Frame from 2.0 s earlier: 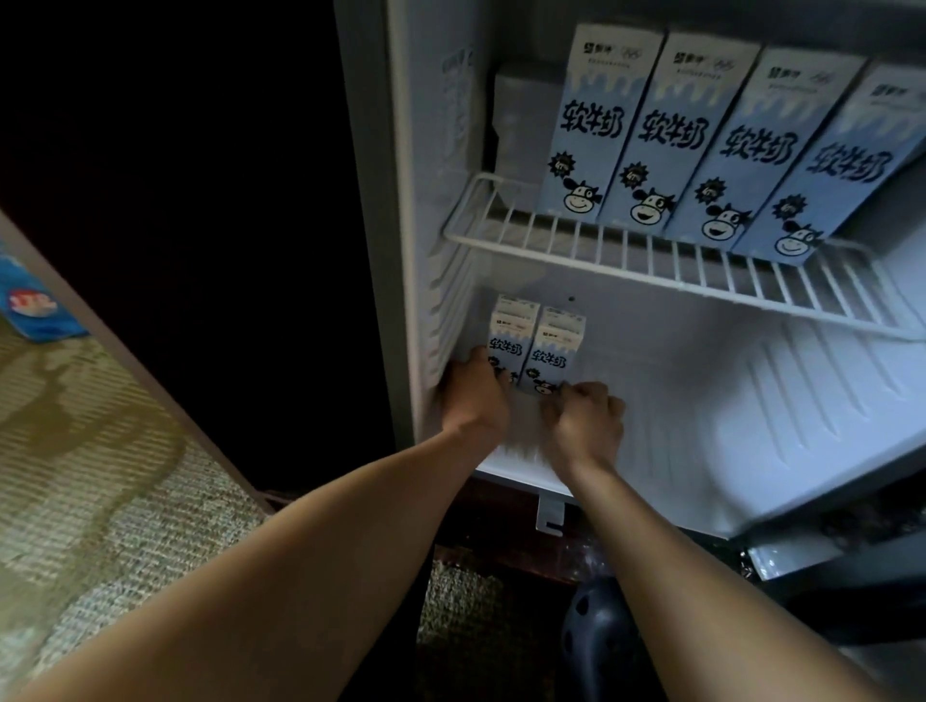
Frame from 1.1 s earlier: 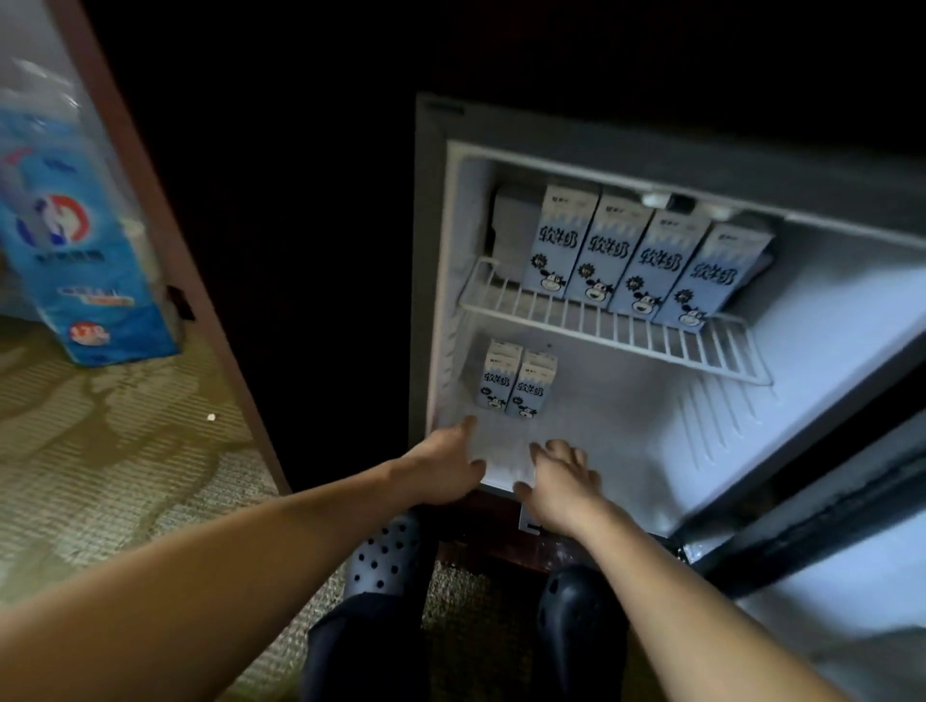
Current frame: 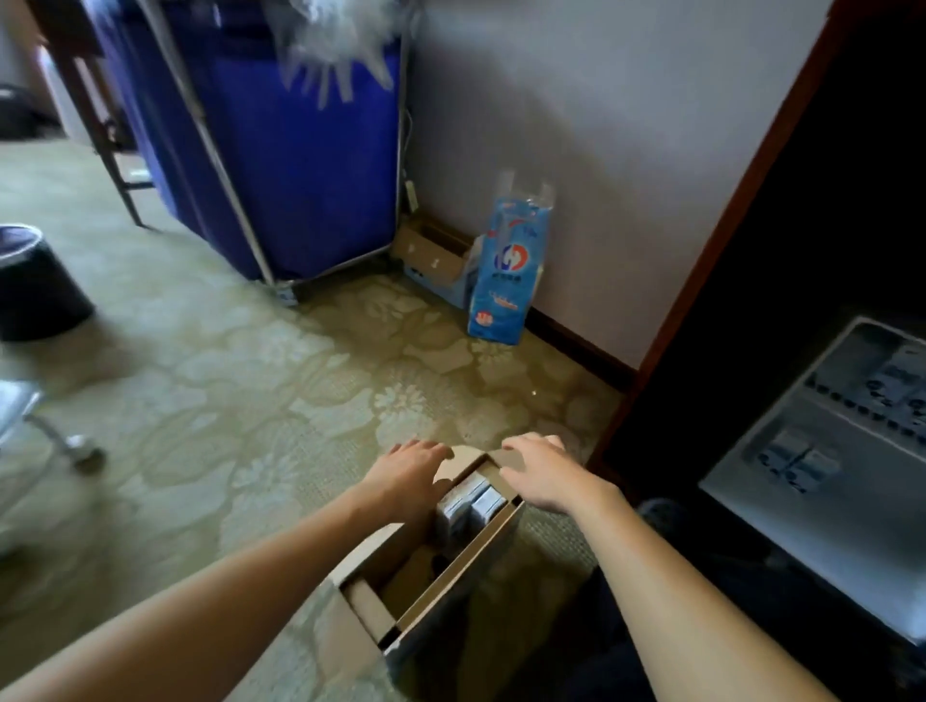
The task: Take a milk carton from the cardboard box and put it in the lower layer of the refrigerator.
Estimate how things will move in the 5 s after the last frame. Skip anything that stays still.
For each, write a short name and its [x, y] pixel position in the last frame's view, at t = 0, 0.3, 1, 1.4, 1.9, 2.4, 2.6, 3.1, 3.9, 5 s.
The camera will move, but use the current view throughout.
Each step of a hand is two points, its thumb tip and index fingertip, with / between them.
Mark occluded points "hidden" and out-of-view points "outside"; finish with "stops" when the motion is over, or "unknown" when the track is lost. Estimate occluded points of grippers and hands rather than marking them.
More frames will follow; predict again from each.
blue and white milk carton: [454, 511] [454, 511] [460, 503] [460, 507] [447, 499] [460, 477] [504, 450] [671, 447] [814, 501] [840, 488]
blue and white milk carton: [488, 508] [488, 508] [480, 501] [478, 504] [465, 504] [493, 494] [539, 474] [720, 465] [845, 525] [873, 506]
left hand: [454, 476]/[456, 448] [438, 504]/[441, 485] [460, 511]/[444, 492] [458, 517]/[440, 503] [451, 501]/[440, 496] [466, 464]/[454, 447] [506, 439]/[499, 421] [683, 430]/[681, 414] [821, 490]/[834, 483] [853, 475]/[862, 464]
right hand: [506, 460]/[503, 440] [484, 489]/[486, 467] [477, 515]/[483, 491] [471, 518]/[488, 488] [462, 509]/[465, 487] [511, 479]/[495, 470] [547, 465]/[538, 451] [720, 453]/[718, 437] [862, 528]/[853, 502] [892, 513]/[890, 486]

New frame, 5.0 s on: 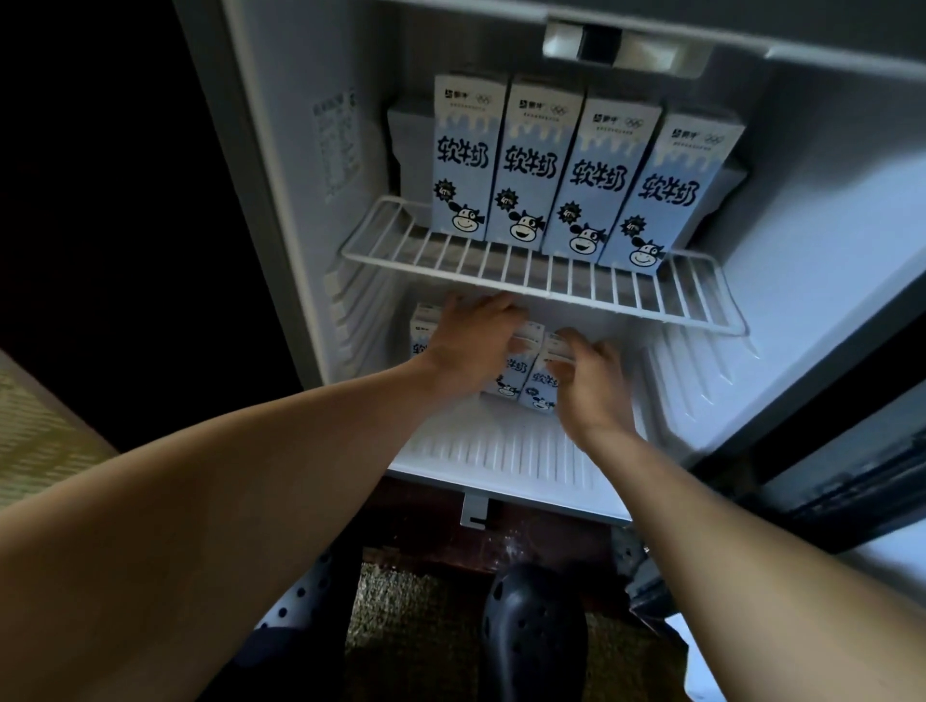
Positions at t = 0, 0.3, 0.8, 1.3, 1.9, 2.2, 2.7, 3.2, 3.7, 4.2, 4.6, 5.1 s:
left hand: [515, 342]/[521, 319] [514, 345]/[516, 322] [509, 363]/[517, 300] [487, 449]/[514, 348] outside unknown
right hand: [565, 371]/[554, 334] [561, 361]/[551, 330] [564, 361]/[566, 325] [559, 405]/[559, 354] outside unknown

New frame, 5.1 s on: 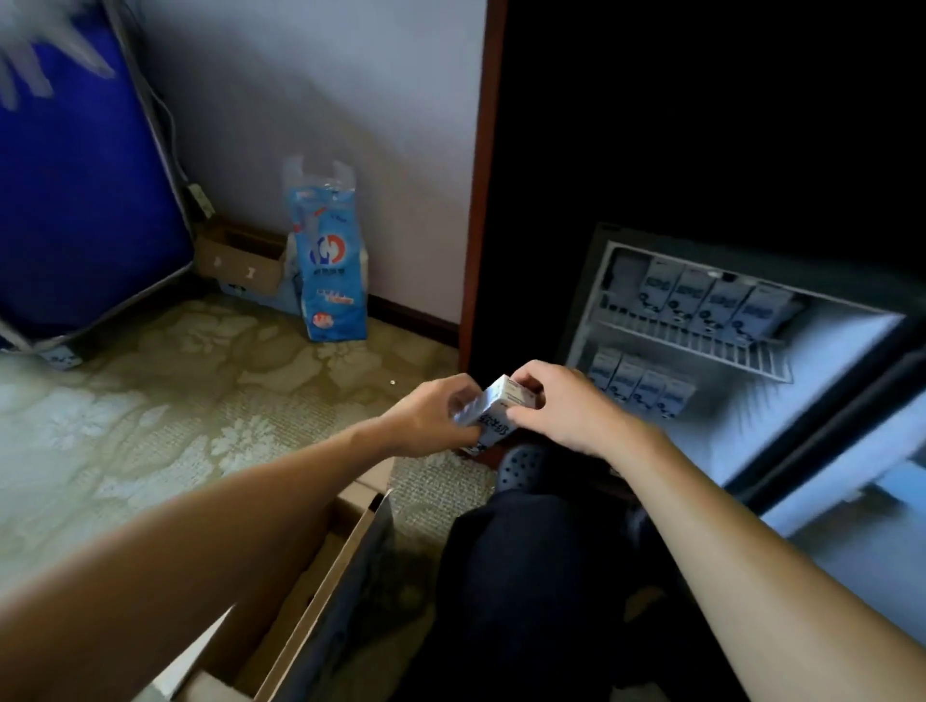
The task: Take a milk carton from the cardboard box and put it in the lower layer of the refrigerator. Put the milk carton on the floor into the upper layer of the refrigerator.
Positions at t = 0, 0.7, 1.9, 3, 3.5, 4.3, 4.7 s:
blue and white milk carton: [492, 414] [686, 410] hidden hidden hidden hidden hidden
left hand: [476, 433]/[481, 405] [673, 407]/[669, 396] [652, 408]/[680, 370] [748, 447]/[750, 419] outside outside outside
right hand: [507, 410]/[510, 389] [704, 398]/[703, 386] [713, 396]/[706, 384] [771, 457]/[778, 415] outside outside outside

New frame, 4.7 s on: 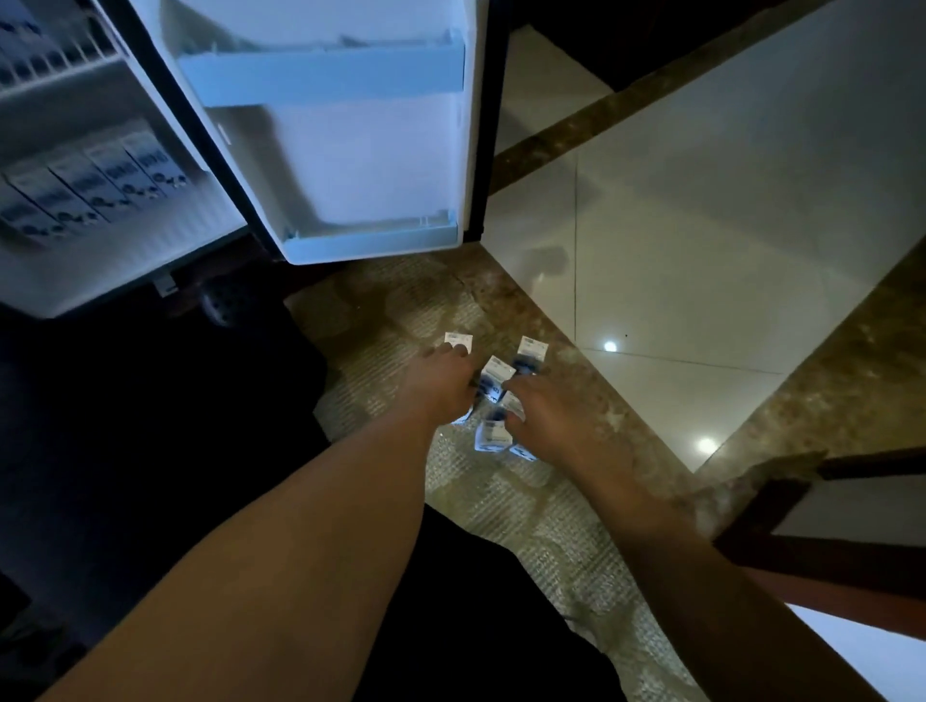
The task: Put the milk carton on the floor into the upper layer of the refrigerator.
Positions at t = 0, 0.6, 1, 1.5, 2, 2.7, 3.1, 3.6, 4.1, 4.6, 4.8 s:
blue and white milk carton: [462, 414] [464, 400] [466, 404] [463, 374] [346, 244] outside outside outside outside outside outside
blue and white milk carton: [493, 436] [491, 434] [493, 427] [493, 388] [398, 253] [59, 161] outside outside outside outside outside
left hand: [473, 382]/[477, 357] [455, 413]/[461, 377] [452, 408]/[453, 388] [457, 373]/[458, 344] [360, 239]/[351, 204] outside outside outside outside outside outside
right hand: [510, 413]/[505, 394] [502, 456]/[500, 423] [500, 442]/[502, 415] [489, 399]/[485, 376] [404, 254]/[390, 220] [65, 156]/[53, 130] outside outside outside outside outside

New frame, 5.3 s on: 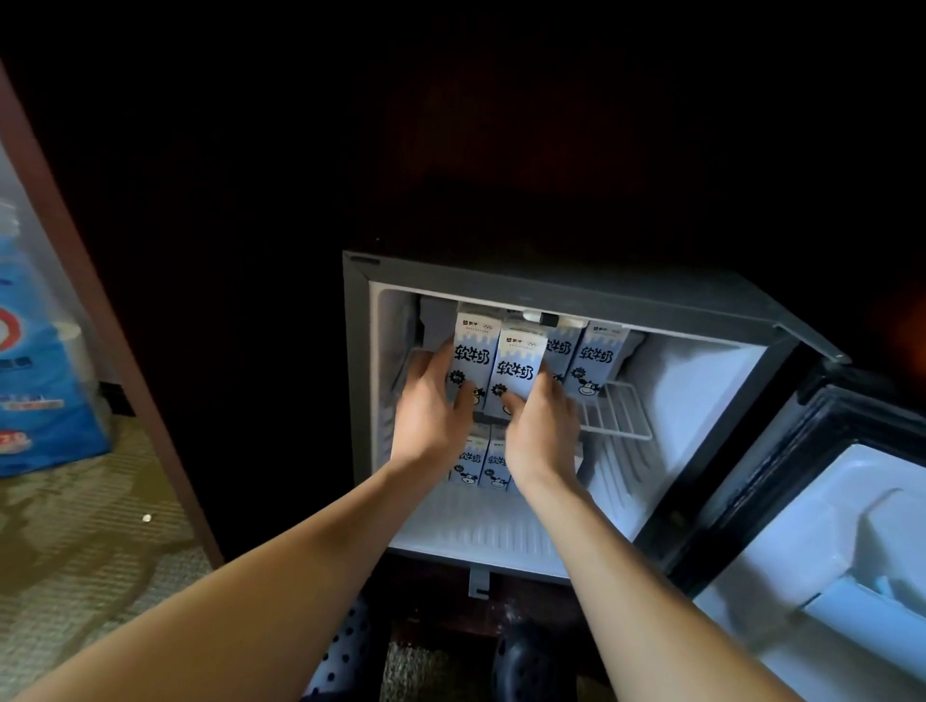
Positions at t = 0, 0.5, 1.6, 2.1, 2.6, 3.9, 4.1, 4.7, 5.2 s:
left hand: [465, 379]/[457, 331] [452, 391]/[455, 367] [551, 606]/[548, 459] unknown
right hand: [515, 394]/[535, 366] [506, 390]/[536, 369] [658, 593]/[670, 468] unknown

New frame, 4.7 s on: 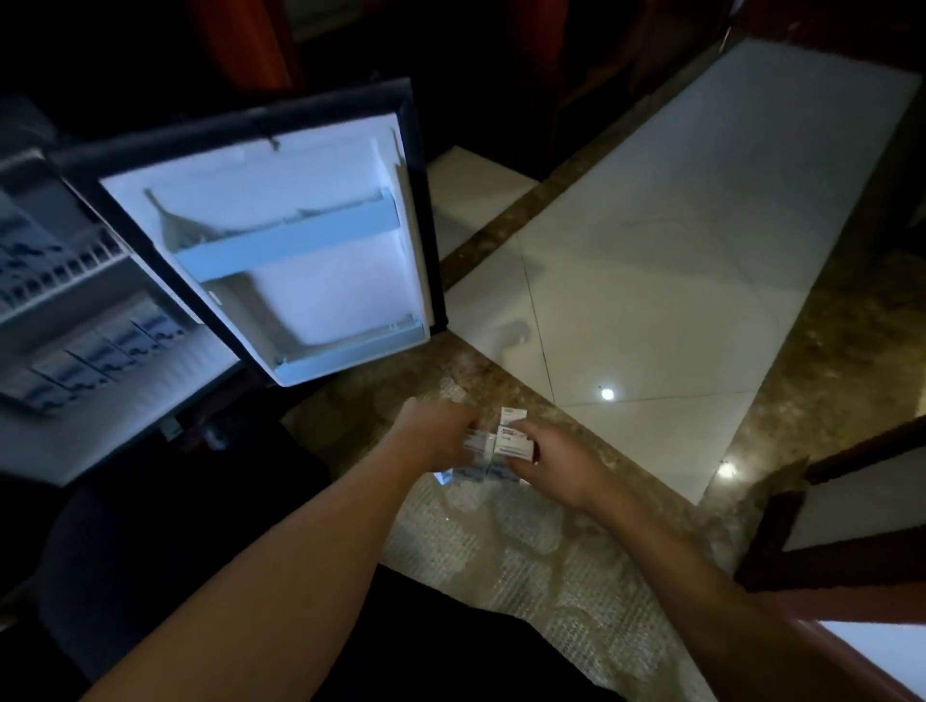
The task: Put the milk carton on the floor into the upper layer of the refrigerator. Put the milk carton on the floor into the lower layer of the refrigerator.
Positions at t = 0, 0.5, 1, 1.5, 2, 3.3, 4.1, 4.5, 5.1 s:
blue and white milk carton: [475, 447] [282, 325] [14, 309] outside outside outside outside outside outside
blue and white milk carton: [511, 450] [324, 331] [34, 279] outside outside outside [9, 235] outside [2, 242]
left hand: [476, 447]/[474, 426] [287, 313]/[276, 290] [23, 307]/[2, 277] outside outside outside [37, 326]/outside [37, 332]/[1, 288] [41, 355]/[26, 304]
right hand: [510, 460]/[500, 437] [337, 331]/[336, 305] [79, 281]/[75, 253] [42, 275]/[18, 242] [39, 248]/outside [35, 238]/[37, 228] [57, 250]/[54, 236] [44, 253]/[40, 239] [83, 314]/[69, 278]

